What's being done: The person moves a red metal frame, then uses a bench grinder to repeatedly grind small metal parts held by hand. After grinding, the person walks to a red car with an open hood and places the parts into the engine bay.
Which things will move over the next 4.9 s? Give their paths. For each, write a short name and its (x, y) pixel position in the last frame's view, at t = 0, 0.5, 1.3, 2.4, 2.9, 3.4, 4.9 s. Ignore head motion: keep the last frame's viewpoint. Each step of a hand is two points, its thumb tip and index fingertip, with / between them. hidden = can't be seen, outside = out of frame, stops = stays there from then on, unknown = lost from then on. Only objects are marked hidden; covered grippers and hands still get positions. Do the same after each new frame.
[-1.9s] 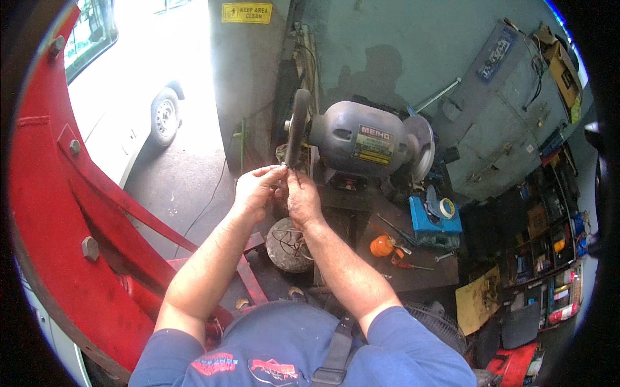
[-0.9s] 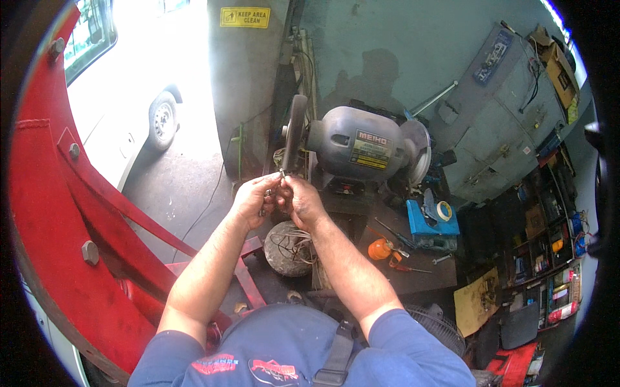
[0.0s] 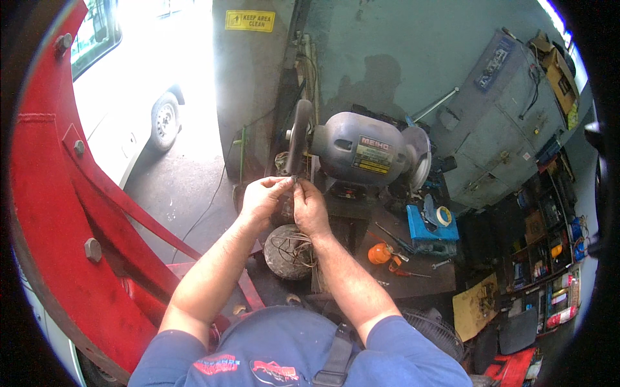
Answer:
handful of small bolts: hidden hidden hidden (264, 244) (285, 278) hidden (265, 202)
small silver bolt: (294, 179) (297, 179) (340, 203) hidden hidden (395, 283) (395, 283)
small silver bolt: hidden hidden hidden hidden hidden (306, 227) (285, 175)
left hand: (289, 179)/(289, 181) (291, 180)/(290, 182) (324, 214)/(324, 213) (270, 230)/(275, 232) (299, 270)/(304, 273) (301, 218)/(305, 221) (279, 174)/(281, 178)
right hand: (295, 184)/(291, 184) (300, 183)/(299, 181) (336, 214)/(339, 209) (406, 283)/(409, 282) (395, 282)/(395, 281) (311, 228)/(313, 222) (289, 178)/(280, 181)

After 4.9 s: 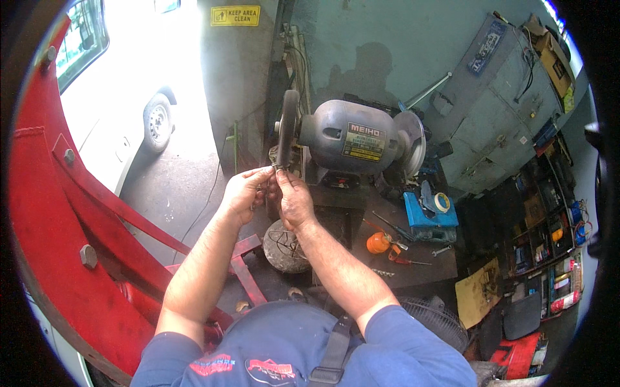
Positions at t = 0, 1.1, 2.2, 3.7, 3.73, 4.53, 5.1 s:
handful of small bolts: (258, 197) hidden hidden (295, 266) (300, 272) (311, 288) hidden
small silver bolt: (276, 168) (279, 168) (284, 171) (415, 233) (419, 239) (399, 273) (399, 273)
small silver bolt: hidden hidden hidden hidden hidden (328, 275) (291, 217)
left hand: (269, 168)/(273, 172) (273, 171)/(274, 172) (277, 173)/(280, 174) (307, 242)/(312, 244) (310, 254)/(316, 254) (331, 273)/(336, 281) (289, 206)/(288, 225)
right hand: (280, 171)/(271, 175) (282, 174)/(274, 178) (285, 177)/(281, 181) (413, 240)/(415, 238) (415, 247)/(417, 245) (395, 260)/(399, 254) (296, 222)/(292, 218)

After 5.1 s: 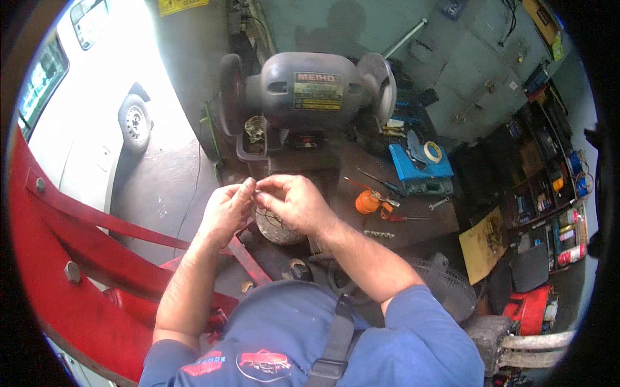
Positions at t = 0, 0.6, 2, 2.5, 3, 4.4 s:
small silver bolt: (255, 192) (228, 140) (227, 142) (225, 146) (228, 142) (241, 142)
left hand: (251, 179)/(254, 200) (227, 142)/(232, 144) (226, 142)/(233, 143) (227, 147)/(230, 145) (227, 145)/(234, 145) (241, 144)/(242, 148)
right hand: (261, 196)/(257, 192) (235, 144)/(229, 152) (241, 140)/(236, 149) (240, 147)/(230, 155) (238, 147)/(230, 151) (250, 147)/(248, 149)

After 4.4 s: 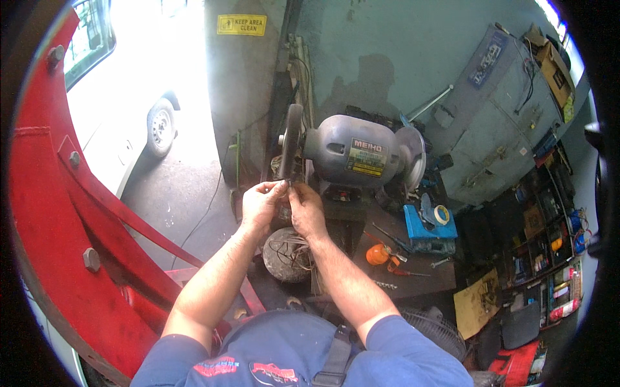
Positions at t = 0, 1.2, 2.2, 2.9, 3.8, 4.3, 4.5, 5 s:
handful of small bolts: hidden (310, 312) (277, 268) hidden hidden hidden hidden hidden
small silver bolt: (290, 183) hidden (392, 287) stops
small silver bolt: hidden (339, 297) (321, 240) (280, 178) (280, 178) (285, 185) (281, 182) (281, 179)
left hand: (284, 183)/(282, 186) (333, 302)/(340, 300) (275, 243)/(290, 254) (273, 180)/(273, 185) (273, 180)/(278, 185) (279, 187)/(283, 190) (277, 185)/(280, 186) (275, 181)/(279, 182)
right hand: (290, 187)/(287, 188) (390, 297)/(392, 296) (322, 242)/(319, 241) (281, 184)/(273, 190) (285, 182)/(278, 190) (291, 189)/(285, 197) (286, 188)/(278, 195) (288, 182)/(282, 190)

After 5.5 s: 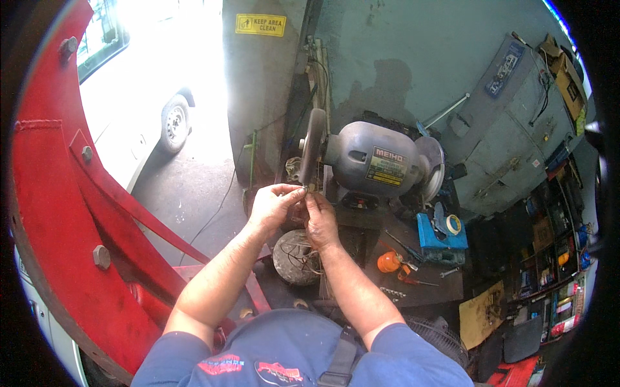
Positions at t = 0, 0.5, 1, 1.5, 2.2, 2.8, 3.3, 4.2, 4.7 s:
handful of small bolts: hidden hidden hidden hidden (271, 240) (280, 246) (286, 236) (297, 217) (296, 217)
small silver bolt: (307, 189) (308, 189) (304, 195) (308, 189) (398, 266) (393, 284) (390, 295) stops
small silver bolt: hidden hidden hidden hidden hidden hidden (311, 230) (309, 184) (307, 186)
left hand: (303, 189)/(302, 190) (303, 188)/(303, 190) (298, 198)/(299, 198) (305, 191)/(305, 194) (279, 225)/(286, 226) (293, 232)/(297, 234) (316, 211)/(312, 213) (303, 188)/(305, 186) (300, 188)/(304, 189)
right hand: (308, 194)/(298, 197) (308, 194)/(304, 195) (307, 203)/(307, 197) (312, 197)/(314, 196) (397, 274)/(401, 273) (390, 296)/(392, 293) (315, 234)/(320, 223) (314, 188)/(308, 189) (312, 186)/(307, 196)

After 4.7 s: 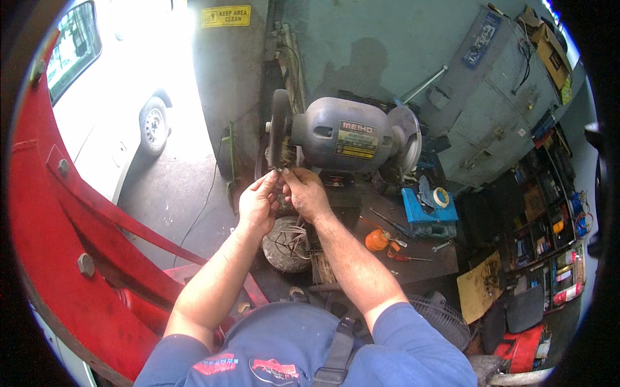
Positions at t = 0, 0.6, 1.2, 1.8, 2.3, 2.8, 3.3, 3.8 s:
handful of small bolts: (272, 203) (250, 203) hidden hidden hidden hidden (264, 260) hidden
small silver bolt: (280, 170) (268, 170) (275, 172) (277, 172) (282, 172) (292, 185) (379, 282) (377, 275)
left hand: (273, 174)/(277, 174) (260, 170)/(265, 180) (268, 172)/(273, 177) (272, 172)/(275, 174) (279, 173)/(283, 178) (284, 188)/(288, 188) (272, 247)/(276, 244) (302, 264)/(302, 266)
right hand: (284, 170)/(281, 181) (276, 171)/(268, 181) (279, 172)/(278, 185) (279, 170)/(284, 186) (288, 169)/(289, 187) (306, 185)/(302, 204) (380, 278)/(384, 281) (370, 276)/(380, 277)

